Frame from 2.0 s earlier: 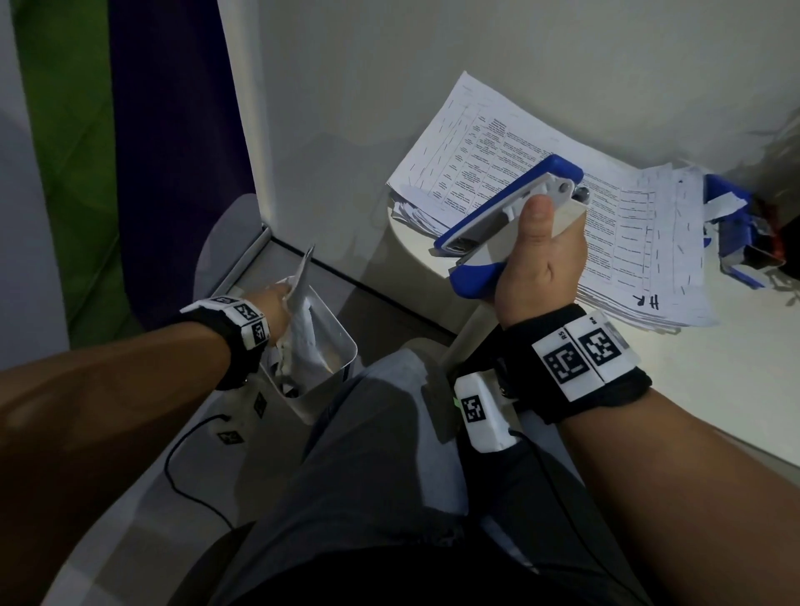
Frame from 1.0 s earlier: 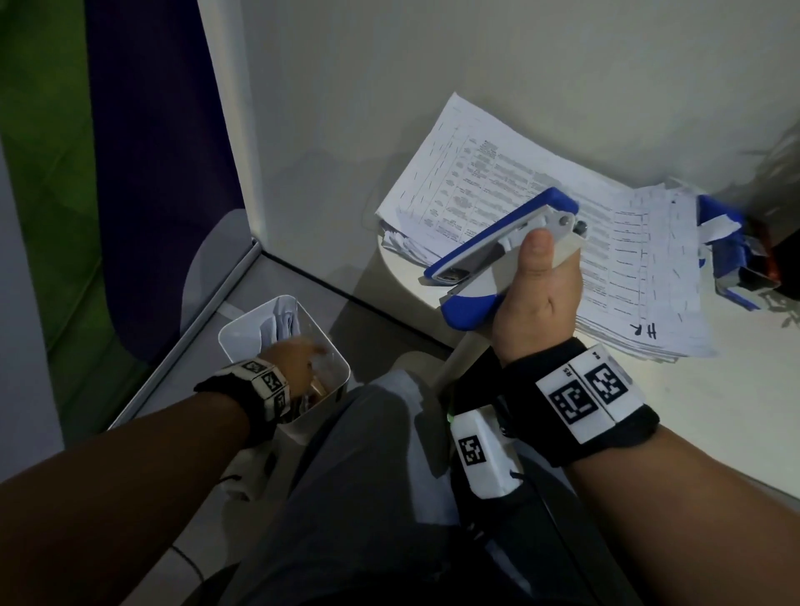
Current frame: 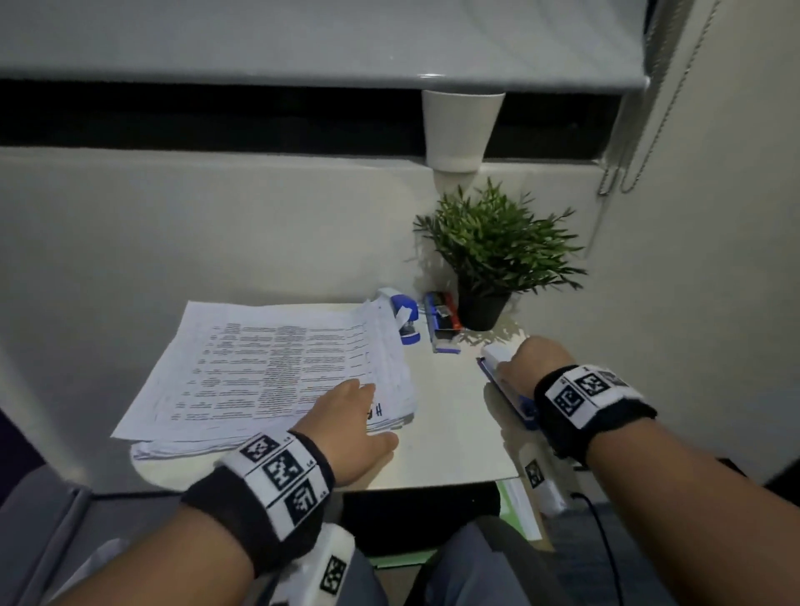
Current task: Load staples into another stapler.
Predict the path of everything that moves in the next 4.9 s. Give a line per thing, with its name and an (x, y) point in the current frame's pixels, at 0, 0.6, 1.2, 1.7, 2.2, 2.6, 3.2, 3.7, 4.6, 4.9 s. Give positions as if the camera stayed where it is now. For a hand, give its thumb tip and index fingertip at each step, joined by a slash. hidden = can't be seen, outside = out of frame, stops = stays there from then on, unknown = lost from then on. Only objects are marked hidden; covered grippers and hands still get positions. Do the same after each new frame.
blue and white stapler: (502, 379) (517, 362) (525, 355) stops
blue and white stapler: (402, 315) (402, 315) (402, 315) (388, 302) (403, 330) (424, 382) (452, 408) (457, 419) (474, 405) (474, 405)
small white paper scrap: (402, 319) (402, 319) (402, 319) hidden hidden hidden (450, 382) (426, 399) (126, 424) (83, 535)
left hand: (400, 428)/(380, 378) (412, 470)/(387, 392) (399, 460)/(367, 410) (383, 480)/(346, 451) (379, 486)/(344, 449) (376, 476)/(358, 401) (379, 452)/(376, 388) (435, 416)/(445, 379) (130, 420)/(127, 420) (66, 538)/(57, 546)
right hand: (491, 357)/(520, 379) (524, 369)/(532, 356) (415, 345)/(426, 327) (392, 327)/(383, 296) (393, 329)/(405, 316) (402, 386)/(426, 364) (458, 376)/(454, 360) (445, 404)/(447, 384) (323, 397)/(333, 365) (156, 491)/(185, 437)

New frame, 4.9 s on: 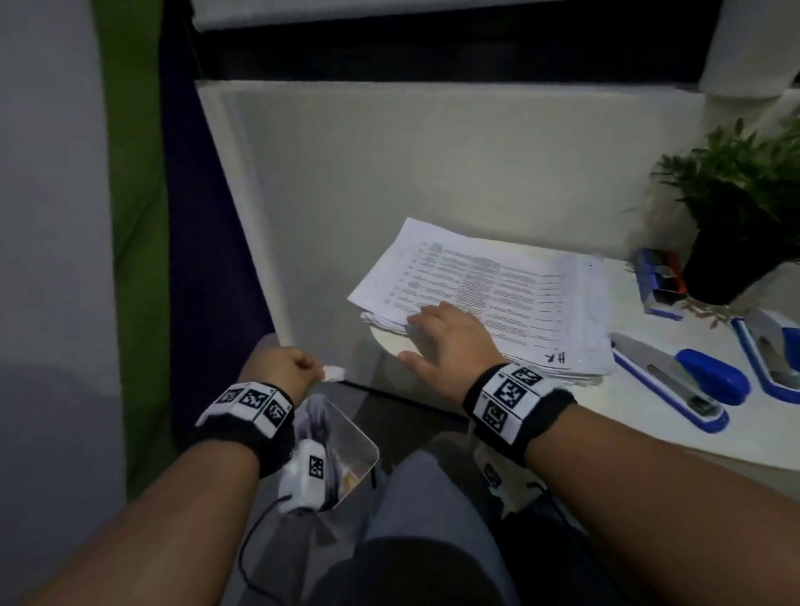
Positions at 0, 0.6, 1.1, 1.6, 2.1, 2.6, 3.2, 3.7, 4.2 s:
blue and white stapler: (681, 379) (681, 379) (681, 379) (681, 379) (664, 375) (684, 330) (689, 374) (648, 370) (639, 374)
small white paper scrap: (332, 374) (309, 409) (330, 429) hidden hidden hidden hidden hidden hidden
left hand: (322, 372)/(320, 374) (296, 407)/(299, 409) (301, 415)/(300, 411) (318, 338)/(312, 317) (624, 321)/(627, 280) (729, 341)/(730, 286) (733, 374)/(720, 344) (679, 326)/(685, 307) (632, 326)/(668, 277)
right hand: (398, 354)/(410, 324) (407, 382)/(414, 345) (408, 384)/(412, 343) (433, 344)/(435, 317) (707, 382)/(702, 352) (722, 336)/(699, 292) (730, 410)/(763, 374) (734, 411)/(755, 388) (732, 409)/(748, 395)

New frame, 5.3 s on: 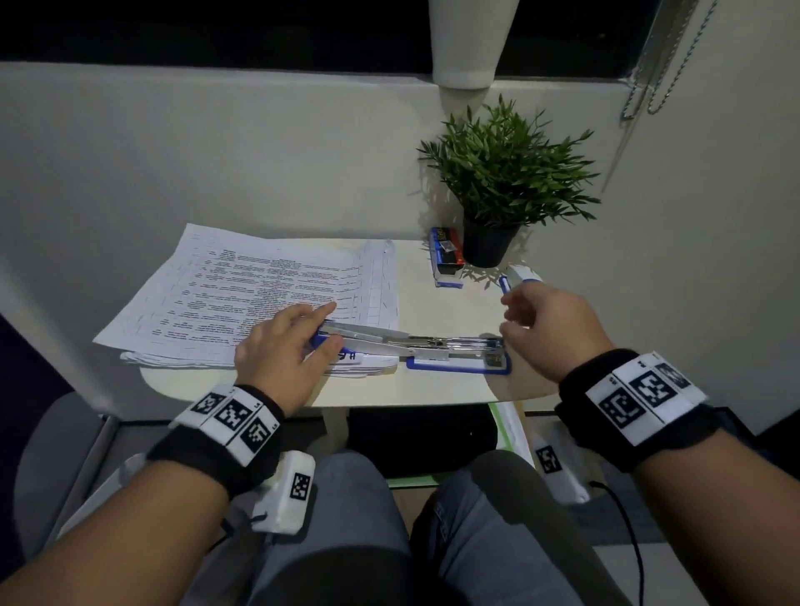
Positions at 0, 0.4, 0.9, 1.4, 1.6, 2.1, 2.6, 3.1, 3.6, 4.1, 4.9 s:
blue and white stapler: (419, 349) (402, 344) (386, 337) (384, 338) (386, 336) (385, 356) stops
box of staples: (446, 255) (446, 255) (445, 254) (458, 272) (456, 277) (383, 289) (330, 307) (355, 332) (350, 304) (347, 318) (351, 321)
left hand: (342, 335)/(334, 303) (328, 335)/(324, 317) (326, 335)/(324, 319) (329, 338)/(327, 320) (336, 341)/(322, 307) (389, 350)/(345, 266) (272, 328)/(304, 278) (292, 347)/(327, 299) (335, 332)/(305, 234) (326, 341)/(317, 265) (332, 344)/(320, 286)
right hand: (504, 321)/(499, 300) (454, 281)/(453, 273) (439, 297)/(451, 298) (469, 276)/(463, 267) (474, 277)/(470, 264) (443, 258)/(435, 264) (392, 328)/(363, 310) (394, 337)/(376, 342) (385, 343)/(377, 304) (390, 341)/(377, 317) (426, 314)/(417, 311)

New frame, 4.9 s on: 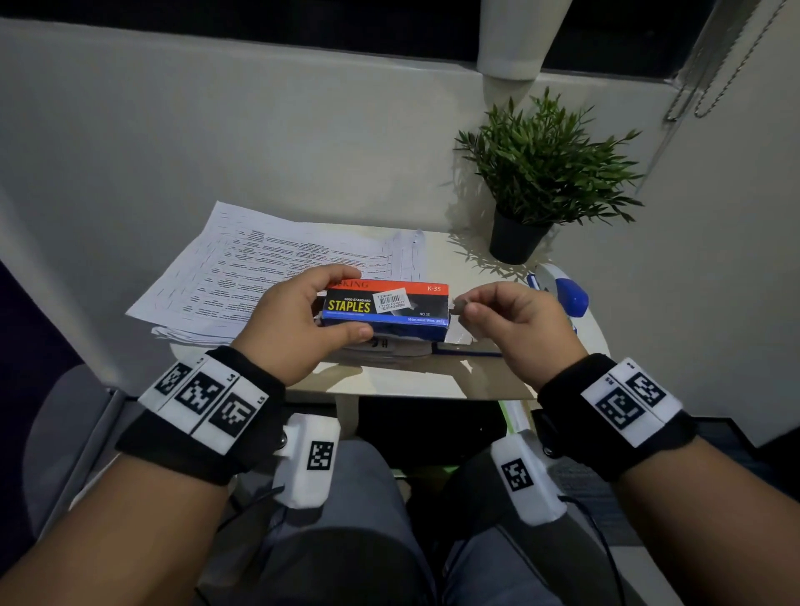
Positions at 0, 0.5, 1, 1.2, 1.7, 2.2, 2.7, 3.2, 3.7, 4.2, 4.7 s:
box of staples: (386, 310) (399, 317) (400, 323) (397, 316) (391, 317) (396, 316) (393, 313) (368, 300) stops
strip of staples: hidden hidden hidden hidden hidden hidden (460, 305) (494, 293) (500, 325) (494, 329) (490, 332)
left hand: (372, 332)/(366, 272) (381, 346)/(380, 285) (383, 346)/(384, 283) (382, 340)/(380, 284) (375, 337)/(369, 283) (380, 340)/(374, 286) (379, 341)/(370, 292) (357, 322)/(347, 283) stops
right hand: (465, 307)/(459, 304) (447, 324)/(435, 311) (433, 342)/(410, 329) (430, 334)/(416, 320) (446, 323)/(437, 313) (449, 313)/(445, 313) (473, 287)/(471, 294) (520, 279)/(510, 280) (532, 321)/(516, 319) (531, 333)/(516, 332) (531, 311)/(518, 304)

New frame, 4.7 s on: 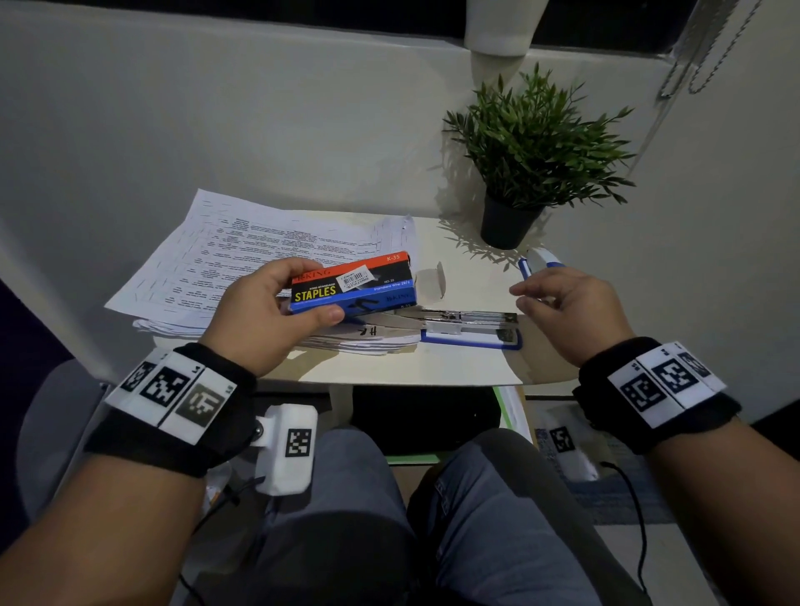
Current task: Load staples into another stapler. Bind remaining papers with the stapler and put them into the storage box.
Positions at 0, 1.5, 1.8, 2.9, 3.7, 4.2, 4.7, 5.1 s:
blue and white stapler: (438, 326) (438, 326) (438, 326) (467, 307) (535, 317) (536, 313) (478, 313) (499, 249)
box of staples: (352, 286) (462, 245) stops
printed paper set marked HR: (265, 250) (265, 250) (265, 250) (265, 250) (265, 250) (265, 250) (298, 271) (313, 279)
left hand: (341, 311)/(328, 267) (350, 289)/(316, 224) (347, 292)/(323, 238) (367, 283)/(374, 250) (481, 319)/(498, 296) (481, 313)/(490, 269) (234, 288)/(178, 291) (212, 295)/(179, 267)
right hand: (521, 295)/(509, 289) (480, 259)/(482, 235) (453, 266)/(474, 256) (482, 348)/(496, 307) (494, 347)/(511, 292) (502, 317)/(503, 316) (482, 334)/(500, 328) (481, 278)/(500, 281)

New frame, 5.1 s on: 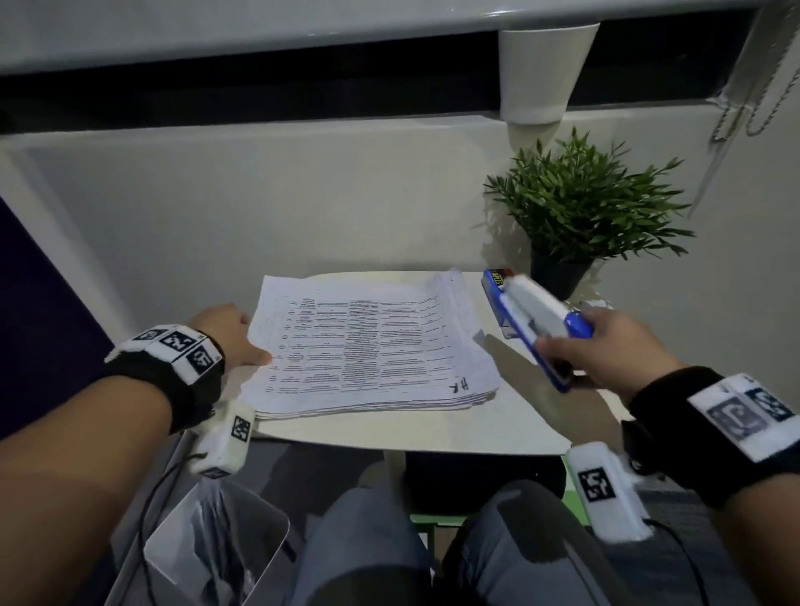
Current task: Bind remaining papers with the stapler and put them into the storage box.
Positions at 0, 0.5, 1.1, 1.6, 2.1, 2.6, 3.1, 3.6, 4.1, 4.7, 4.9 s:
blue and white stapler: (544, 327) (433, 331) (429, 309) (404, 266) (409, 277) (429, 272) (437, 296) (447, 350) (447, 360) stops
printed paper set marked HR: (365, 344) (330, 400) (349, 423) (358, 443) (375, 448) (381, 440) (403, 467) (377, 448) (387, 452) stops
left hand: (276, 360)/(249, 334) (262, 436)/(277, 391) (284, 415)/(278, 353) (326, 437)/(317, 364) (344, 446)/(341, 380) (340, 433)/(338, 368) (335, 437)/(338, 363) (309, 418)/(266, 341) (400, 345)/(410, 337) (392, 343)/(393, 348) (381, 337)/(383, 344)
right hand: (530, 341)/(551, 343) (453, 311)/(413, 329) (435, 275)/(431, 272) (424, 201)/(411, 219) (452, 205)/(413, 249) (482, 199)/(435, 227) (468, 217)/(431, 249) (489, 301)/(446, 316) (488, 312)/(444, 335) (481, 310)/(448, 332) (481, 309)/(445, 330)

